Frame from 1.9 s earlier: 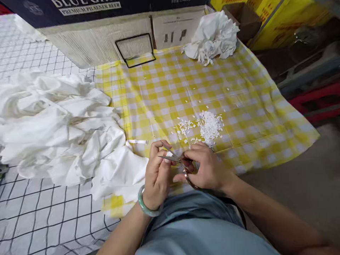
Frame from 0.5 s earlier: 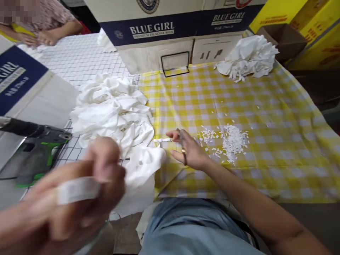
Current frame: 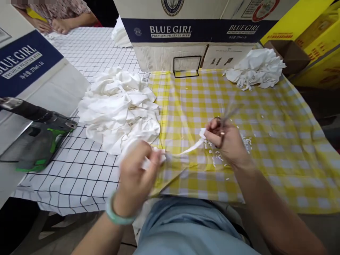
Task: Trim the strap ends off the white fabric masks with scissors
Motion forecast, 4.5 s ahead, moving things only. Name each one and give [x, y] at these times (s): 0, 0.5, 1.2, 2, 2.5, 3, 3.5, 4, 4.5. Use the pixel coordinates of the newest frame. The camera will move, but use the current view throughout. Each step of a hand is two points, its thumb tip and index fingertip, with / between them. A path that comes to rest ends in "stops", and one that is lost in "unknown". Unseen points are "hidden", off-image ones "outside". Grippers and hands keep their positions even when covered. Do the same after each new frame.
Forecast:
metal scissors: [222, 123] [201, 152] [171, 122] [206, 168] [207, 167] [208, 166] [219, 173] [191, 171] [224, 53]
white fabric mask with straps: [139, 156] [142, 161] [167, 159] [156, 165] [157, 165] [159, 164] [164, 164] [170, 166] [193, 76]
left hand: [166, 149]/[161, 159] [182, 168]/[189, 173] [158, 164]/[167, 165] [196, 157]/[201, 168] [198, 159]/[204, 168] [200, 158]/[206, 168] [217, 161]/[220, 171] [171, 177]/[168, 160] [191, 68]/[195, 67]
right hand: [201, 133]/[210, 130] [182, 164]/[189, 156] [156, 139]/[164, 133] [199, 180]/[214, 178] [199, 178]/[216, 177] [201, 175]/[217, 177] [212, 177]/[228, 186] [186, 187]/[189, 163] [200, 68]/[210, 61]

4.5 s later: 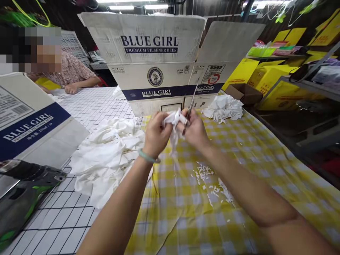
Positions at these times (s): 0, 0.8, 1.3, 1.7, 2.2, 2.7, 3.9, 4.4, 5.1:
metal scissors: [189, 113] [161, 161] [189, 214] [186, 182] [170, 206] [183, 177] [192, 209] [200, 212] [201, 210]
white fabric mask with straps: [175, 122] [182, 129] stops
white fabric mask with straps: hidden [138, 172] [160, 211] [150, 211] [147, 218] [168, 216] [152, 214] [161, 205] [163, 203]
left hand: [169, 123]/[171, 123] [129, 186]/[133, 185] [156, 192]/[162, 193] [147, 201]/[151, 205] [143, 195]/[154, 196] [162, 212]/[163, 221] [174, 197]/[181, 208] [187, 200]/[192, 213] [190, 200]/[196, 210]
right hand: [175, 123]/[181, 118] [151, 168]/[156, 165] [176, 223]/[181, 214] [167, 192]/[173, 191] [153, 219]/[160, 203] [173, 192]/[180, 196] [184, 232]/[199, 223] [192, 231]/[210, 227] [192, 225]/[210, 224]

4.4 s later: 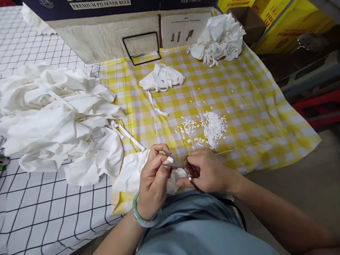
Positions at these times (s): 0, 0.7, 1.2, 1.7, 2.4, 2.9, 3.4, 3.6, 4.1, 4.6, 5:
metal scissors: [184, 166] [185, 164] [203, 162] [208, 158] [161, 157] [150, 145] [144, 140] [146, 143] [144, 142] [160, 155] [181, 164]
white fabric mask with straps: [134, 172] [137, 169] [151, 169] [157, 176] [134, 183] [138, 188] [147, 183] [150, 184] [151, 186] [139, 192] [132, 189]
left hand: [167, 160]/[174, 171] [171, 159]/[179, 167] [197, 153]/[201, 165] [169, 164]/[171, 170] [116, 148]/[114, 149] [116, 176]/[123, 177] [123, 178]/[137, 182] [130, 179]/[141, 184] [136, 185]/[142, 194] [122, 160]/[132, 165] [164, 161]/[172, 167]
right hand: [175, 184]/[193, 177] [175, 179]/[194, 174] [196, 169]/[210, 173] [193, 168]/[191, 160] [140, 173]/[146, 155] [139, 165]/[142, 161] [133, 163]/[145, 159] [132, 173]/[144, 165] [130, 168]/[138, 158] [142, 175]/[157, 165] [172, 186]/[189, 176]

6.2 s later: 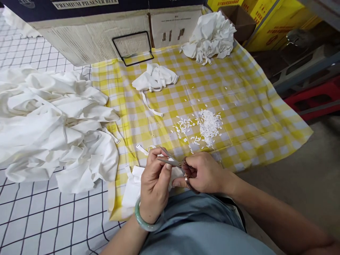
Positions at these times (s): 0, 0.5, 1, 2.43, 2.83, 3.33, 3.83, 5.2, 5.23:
metal scissors: [182, 166] [199, 160] [191, 177] [174, 119] [159, 148] [186, 196] [136, 149] [117, 166] [118, 159]
white fabric mask with straps: [135, 186] [146, 179] [166, 169] [132, 83] [134, 82] stops
white fabric mask with straps: hidden hidden hidden hidden hidden hidden [92, 165] [95, 193] [99, 190]
left hand: [168, 162]/[177, 168] [192, 154]/[198, 161] [158, 174]/[160, 169] [132, 77]/[128, 76] [161, 150]/[161, 133] [167, 214]/[159, 198] [102, 182]/[105, 184] [109, 252]/[134, 238] [108, 241]/[130, 224]
right hand: [175, 183]/[190, 178] [192, 169]/[207, 174] [180, 189]/[183, 168] [161, 126]/[165, 131] [160, 149]/[159, 147] [184, 201]/[181, 195] [124, 158]/[130, 140] [101, 195]/[119, 173] [102, 191]/[120, 168]

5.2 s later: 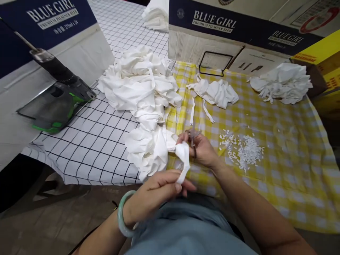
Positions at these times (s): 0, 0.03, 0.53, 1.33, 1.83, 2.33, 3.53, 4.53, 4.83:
metal scissors: [192, 138] [199, 134] [231, 136] [225, 165] [223, 162] [222, 162] [257, 168] [255, 154] [201, 134]
white fabric mask with straps: [175, 146] [179, 145] [189, 144] [196, 142] [197, 141] [197, 141] [204, 145] [196, 156] [190, 152]
crumpled white fabric mask: [145, 150] [145, 150] [145, 150] [145, 150] [145, 150] [145, 150] [145, 150] [119, 124] [124, 124]
left hand: [186, 184]/[196, 189] [185, 178]/[194, 179] [195, 158]/[200, 166] [222, 149]/[225, 158] [220, 149]/[222, 157] [221, 151]/[222, 158] [238, 161]/[241, 169] [173, 120]/[177, 124] [173, 126]/[177, 128]
right hand: [177, 150]/[186, 143] [181, 147]/[190, 141] [207, 141]/[214, 139] [215, 171]/[227, 169] [214, 168]/[229, 172] [213, 167]/[228, 172] [234, 174]/[237, 163] [228, 162]/[237, 156] [189, 129]/[195, 129]

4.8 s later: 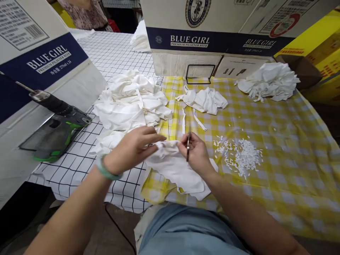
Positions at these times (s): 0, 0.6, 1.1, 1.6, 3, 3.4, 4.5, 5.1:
metal scissors: [188, 147] [201, 156] [194, 166] [196, 153] [219, 174] [220, 176] [233, 181] [215, 178]
white fabric mask with straps: [178, 168] [183, 173] [180, 171] [178, 172] [187, 164] [190, 162] [204, 163] [196, 174]
left hand: [158, 143]/[163, 144] [177, 154]/[179, 155] [168, 178]/[167, 183] [179, 175]/[187, 180] [213, 163]/[218, 173] [214, 163]/[219, 173] [233, 168]/[236, 178] [193, 172]/[192, 162]
right hand: [175, 144]/[183, 142] [186, 158]/[190, 154] [182, 168]/[177, 159] [182, 158]/[186, 155] [209, 186]/[224, 185] [211, 187]/[227, 187] [223, 185]/[237, 194] [214, 187]/[217, 175]

